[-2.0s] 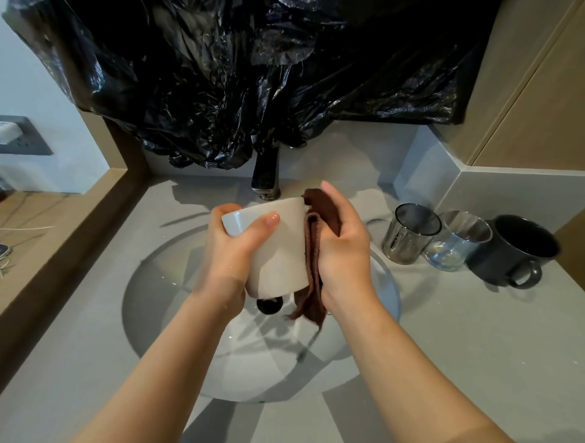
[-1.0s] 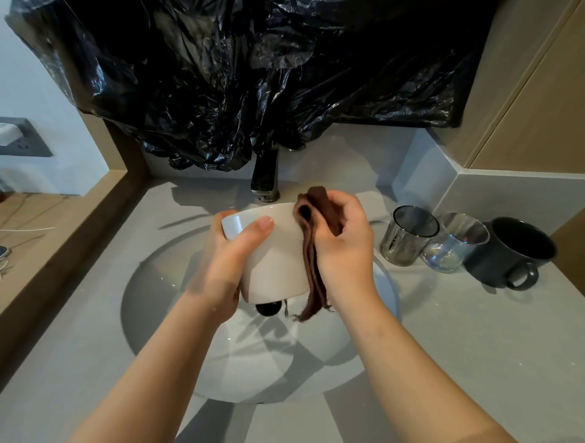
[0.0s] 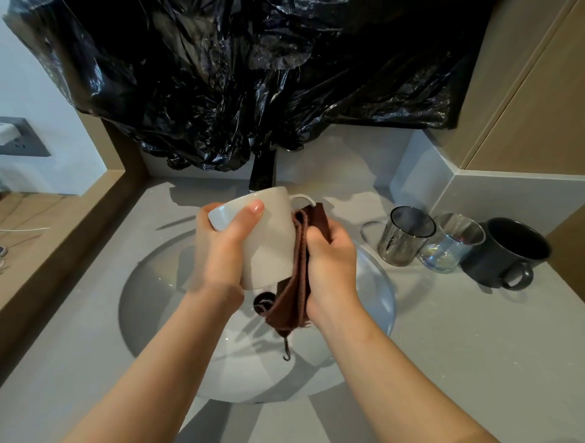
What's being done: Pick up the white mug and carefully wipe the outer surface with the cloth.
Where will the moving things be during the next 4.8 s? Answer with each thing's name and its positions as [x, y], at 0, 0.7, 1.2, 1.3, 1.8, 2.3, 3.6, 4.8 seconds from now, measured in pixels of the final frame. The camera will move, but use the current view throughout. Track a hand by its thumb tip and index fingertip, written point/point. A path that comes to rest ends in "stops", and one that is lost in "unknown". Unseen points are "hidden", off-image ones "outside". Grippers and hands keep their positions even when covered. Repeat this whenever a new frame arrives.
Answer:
white mug: [259, 237] [281, 251] [275, 267] [262, 265] [276, 259] [267, 273] [266, 241] [253, 271]
brown cloth: [299, 269] [311, 244] [311, 265] [287, 261] [301, 303] [299, 261] [311, 265] [292, 238]
left hand: [263, 205]/[237, 205] [279, 227]/[282, 199] [259, 234]/[279, 245] [249, 230]/[282, 248] [265, 235]/[274, 233] [263, 245]/[276, 242] [274, 250]/[281, 238] [262, 303]/[254, 238]
right hand: [302, 224]/[301, 211] [305, 214]/[299, 209] [310, 230]/[294, 218] [288, 251]/[288, 214] [309, 214]/[281, 239] [285, 232]/[282, 207] [306, 200]/[305, 197] [286, 202]/[302, 201]

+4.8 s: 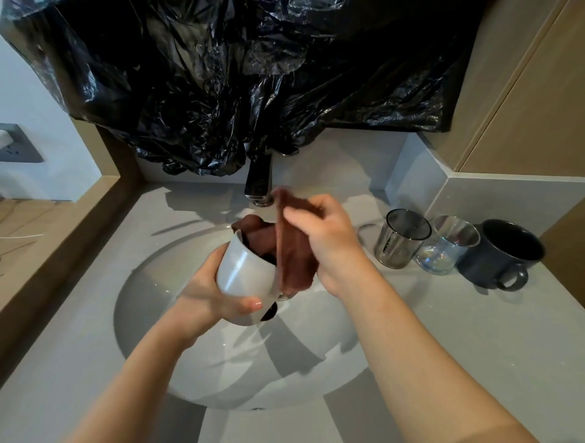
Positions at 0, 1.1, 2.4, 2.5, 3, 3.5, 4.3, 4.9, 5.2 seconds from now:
white mug: [250, 277] [254, 267] [268, 280] [270, 269] [287, 261] [295, 256] [291, 257] stops
brown cloth: [288, 243] [297, 259] [293, 268] [293, 274] [318, 308] [322, 308] [319, 311] [327, 303] [323, 318]
left hand: [258, 309]/[250, 243] [241, 261]/[261, 248] [263, 243]/[275, 259] [265, 233]/[280, 250] [280, 234]/[284, 218] [280, 239]/[284, 214] [261, 205]/[285, 219] [272, 234]/[282, 214] [277, 215]/[289, 236]
right hand: [282, 207]/[298, 206] [256, 286]/[262, 258] [293, 313]/[275, 289] [281, 310]/[264, 280] [276, 256]/[270, 240] [281, 272]/[280, 240] [281, 280]/[279, 246] [302, 256]/[276, 238] [278, 283]/[278, 262]

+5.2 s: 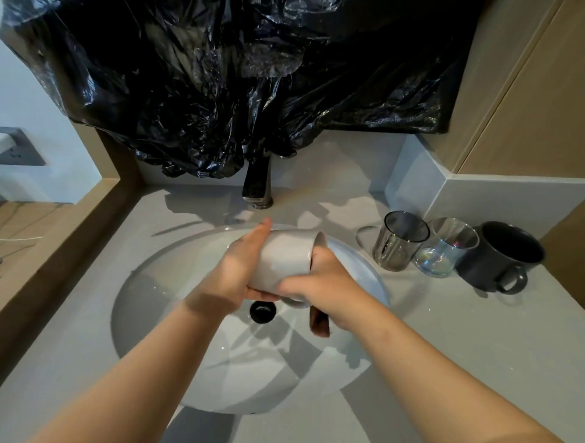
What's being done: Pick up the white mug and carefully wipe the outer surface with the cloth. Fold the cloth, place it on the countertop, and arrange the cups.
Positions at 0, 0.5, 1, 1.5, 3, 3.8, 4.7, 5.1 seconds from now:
white mug: [286, 262] [286, 269] [284, 283] [291, 302] [349, 238] outside [545, 250] [551, 248]
brown cloth: [319, 320] [325, 317] [333, 325] [324, 268] [404, 284] outside outside outside
left hand: [274, 217]/[286, 238] [282, 223]/[292, 239] [293, 227]/[278, 260] [270, 245]/[254, 282] [316, 231]/[318, 264] [583, 288]/outside [544, 261]/[565, 278] [558, 265]/[552, 271]
right hand: [275, 284]/[275, 264] [275, 279]/[276, 257] [276, 297]/[277, 269] [305, 237]/[307, 238] [396, 247]/[402, 225] outside outside outside

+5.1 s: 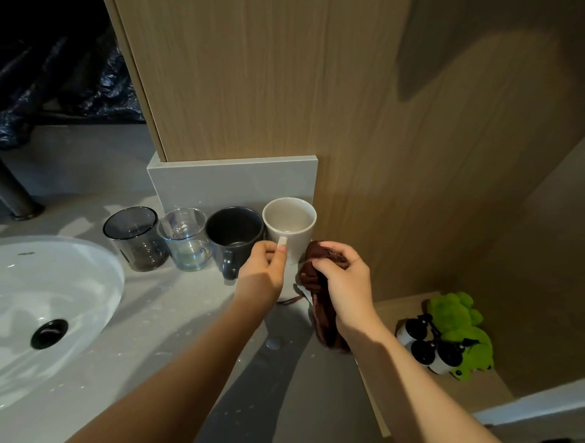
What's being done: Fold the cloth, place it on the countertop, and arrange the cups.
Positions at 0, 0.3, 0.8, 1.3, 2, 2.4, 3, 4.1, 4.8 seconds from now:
brown cloth: [320, 294] [280, 298] [136, 318] [112, 301] [119, 317] [114, 328] [113, 310] [151, 340] [167, 368]
left hand: [282, 244]/[283, 250] [265, 266]/[269, 249] [164, 276]/[164, 268] [124, 258]/[143, 259] [122, 258]/[149, 252] [112, 245]/[158, 265] [113, 272]/[129, 246] [141, 278]/[133, 273] [162, 359]/[175, 336]
right hand: [312, 262]/[313, 246] [278, 259]/[281, 252] [185, 251]/[192, 259] [128, 265]/[136, 252] [125, 269]/[166, 242] [112, 296]/[106, 264] [176, 249]/[166, 269] [197, 265]/[201, 254] [169, 372]/[189, 354]

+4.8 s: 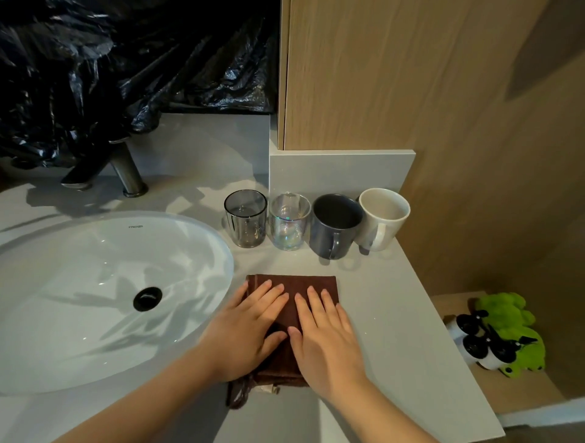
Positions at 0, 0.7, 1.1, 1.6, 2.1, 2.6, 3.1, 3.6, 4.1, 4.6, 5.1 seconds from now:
dark gray mug: [335, 226] [342, 220] [347, 218] [348, 215] [345, 215] stops
left hand: [286, 323]/[279, 306] [339, 235]/[344, 250] [341, 236]/[350, 249] [350, 230]/[356, 243] [352, 229]/[358, 243] [328, 232]/[331, 238] [253, 225]/[259, 231] [260, 233]/[236, 207] [266, 232]/[239, 211] stops
right hand: [288, 334]/[292, 323] [383, 232]/[378, 235] [395, 238]/[390, 247] [402, 232]/[396, 247] [402, 230]/[393, 244] [410, 217]/[406, 222] [295, 230]/[291, 231] [271, 226]/[309, 209] [284, 228]/[305, 223] [291, 230]/[303, 233] [291, 230]/[304, 235]

